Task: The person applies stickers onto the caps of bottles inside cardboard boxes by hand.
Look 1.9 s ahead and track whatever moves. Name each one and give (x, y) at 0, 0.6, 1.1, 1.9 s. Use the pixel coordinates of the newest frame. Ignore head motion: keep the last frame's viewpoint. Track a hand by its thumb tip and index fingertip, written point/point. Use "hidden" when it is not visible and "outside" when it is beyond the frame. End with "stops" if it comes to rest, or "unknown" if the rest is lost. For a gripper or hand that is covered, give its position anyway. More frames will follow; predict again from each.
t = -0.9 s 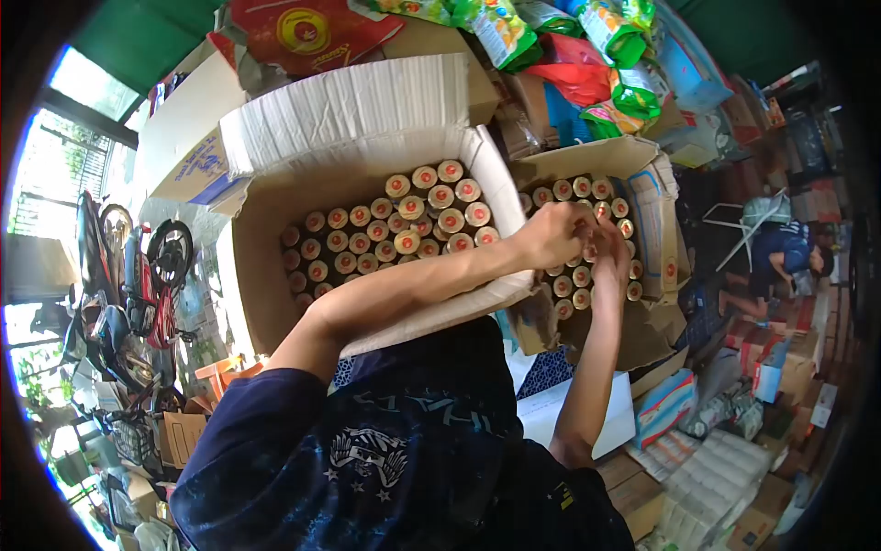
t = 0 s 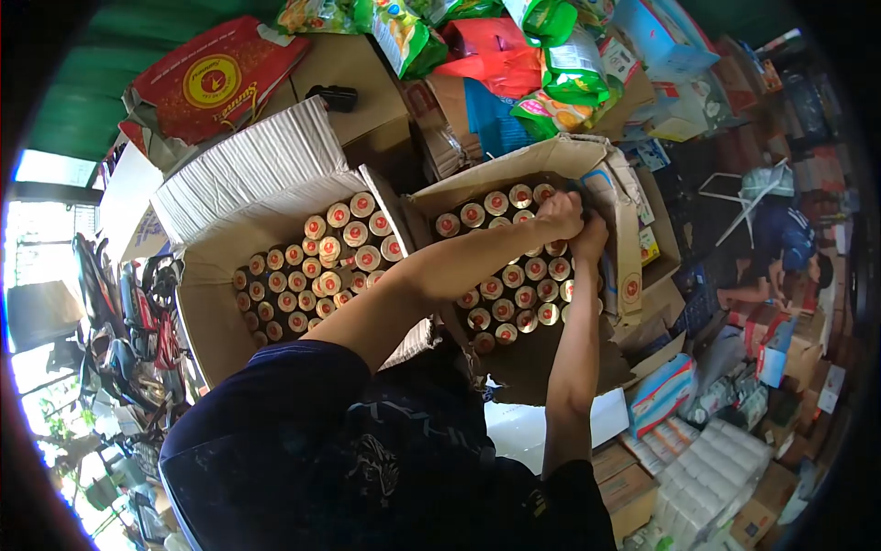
small bottle with gold cap and red sticker: hidden (488, 222) (303, 298) (348, 304)
left hand: (576, 214)/(573, 201) (477, 225)/(479, 192) (286, 287)/(289, 271) (335, 299)/(336, 289)
right hand: (571, 213)/(580, 209) (494, 235)/(513, 213) (307, 301)/(321, 282) (339, 297)/(364, 297)

